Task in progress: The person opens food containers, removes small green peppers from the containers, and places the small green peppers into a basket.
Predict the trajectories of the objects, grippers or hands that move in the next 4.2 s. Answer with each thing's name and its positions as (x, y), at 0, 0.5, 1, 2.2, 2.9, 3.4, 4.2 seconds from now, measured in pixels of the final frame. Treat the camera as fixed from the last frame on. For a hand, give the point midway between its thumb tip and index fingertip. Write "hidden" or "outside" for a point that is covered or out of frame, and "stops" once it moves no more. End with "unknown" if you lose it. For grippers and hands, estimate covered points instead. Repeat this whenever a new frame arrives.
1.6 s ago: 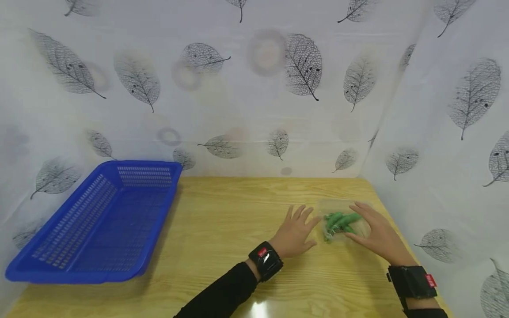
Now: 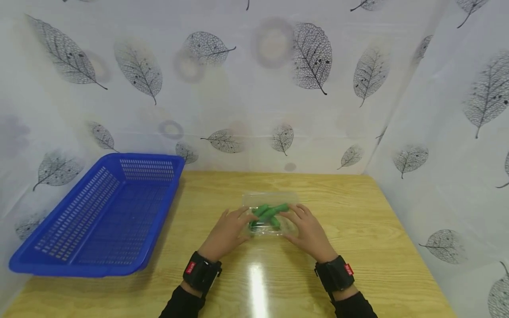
small green pepper: (265, 217) (259, 215) (254, 217) hidden hidden hidden hidden
left hand: (254, 230) (248, 227) (246, 220) (242, 223) stops
right hand: (282, 225) (275, 224) (253, 225) (243, 226) (247, 226) stops

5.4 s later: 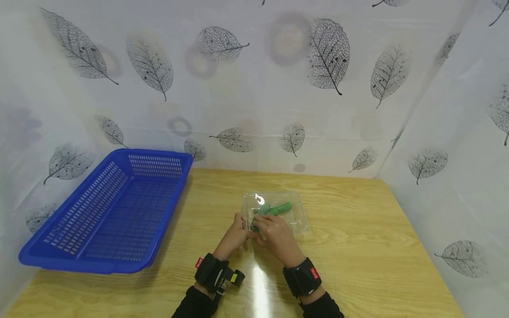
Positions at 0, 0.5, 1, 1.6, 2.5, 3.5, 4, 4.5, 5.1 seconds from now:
right hand: (255, 229) (250, 229) (251, 227) (259, 223) (272, 226) (285, 226) stops

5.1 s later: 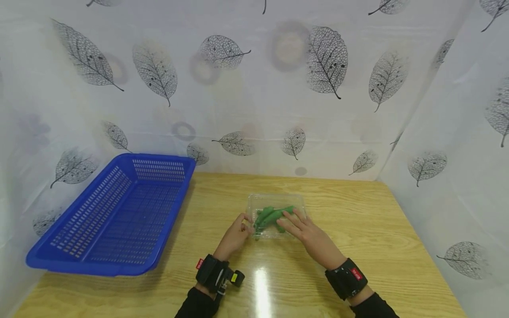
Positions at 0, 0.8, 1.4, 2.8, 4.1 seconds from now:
right hand: (290, 228) (295, 228) (310, 232) (305, 176) (297, 199)

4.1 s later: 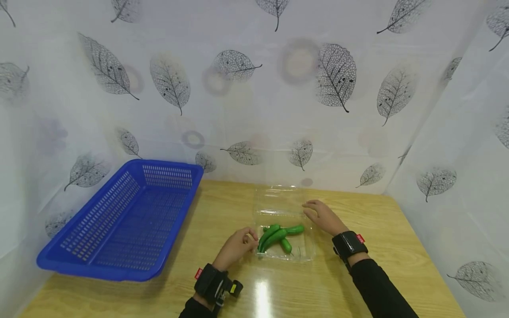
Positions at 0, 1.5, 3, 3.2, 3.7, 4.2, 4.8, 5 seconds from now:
small green pepper: (274, 238) (274, 238) (274, 238) (274, 238) (278, 234) (281, 234) stops
left hand: (257, 243) (257, 242) (281, 230) (282, 229) (282, 236) (279, 236) (282, 240) (283, 242)
right hand: (303, 209) (288, 258) stops

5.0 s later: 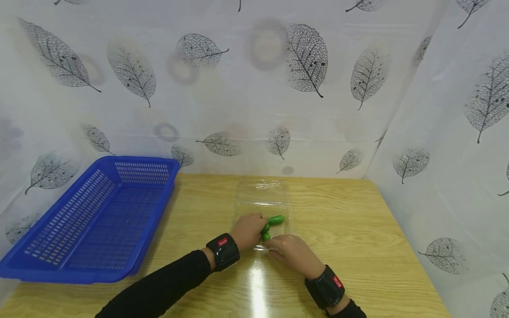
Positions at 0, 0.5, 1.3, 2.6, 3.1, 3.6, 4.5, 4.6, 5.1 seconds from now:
small green pepper: (265, 227) (267, 230) (267, 231) (270, 227) (271, 224) (270, 223) (236, 194) (226, 188) (178, 167)
left hand: (261, 233) (264, 235) (265, 238) (270, 232) (272, 229) (268, 230) (237, 201) (228, 194) (181, 174)

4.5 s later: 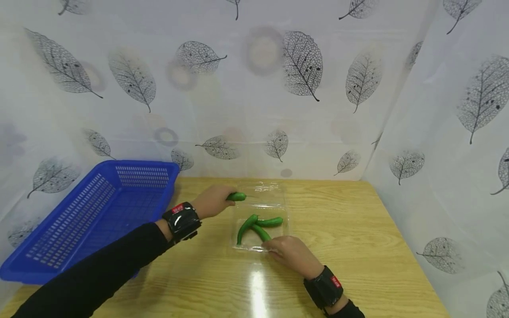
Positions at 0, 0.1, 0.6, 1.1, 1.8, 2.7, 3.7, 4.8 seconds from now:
small green pepper: (235, 196) (224, 190) (177, 169) (146, 171) (136, 186) (139, 199) (139, 200) (134, 207)
left hand: (236, 203) (227, 196) (181, 177) (150, 175) (136, 190) (137, 204) (139, 205) (155, 182)

